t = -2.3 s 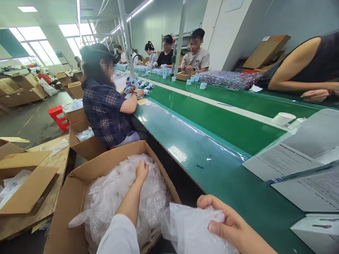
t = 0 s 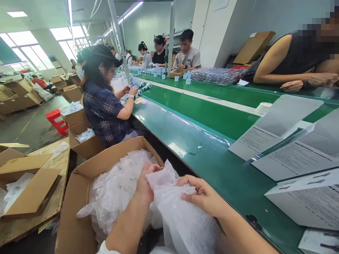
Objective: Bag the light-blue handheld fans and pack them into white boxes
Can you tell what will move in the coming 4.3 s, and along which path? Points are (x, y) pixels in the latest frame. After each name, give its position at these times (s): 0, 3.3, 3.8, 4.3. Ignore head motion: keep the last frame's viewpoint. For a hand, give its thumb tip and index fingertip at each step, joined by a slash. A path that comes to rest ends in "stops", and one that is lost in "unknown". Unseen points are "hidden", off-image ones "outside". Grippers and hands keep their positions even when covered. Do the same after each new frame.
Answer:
bunch of translucent bubble-wrap bags: (183, 215) (182, 216) (198, 221) (218, 243)
right hand: (179, 195)/(179, 189) (201, 215)/(192, 202) (187, 181)/(171, 162) (251, 225)/(217, 194)

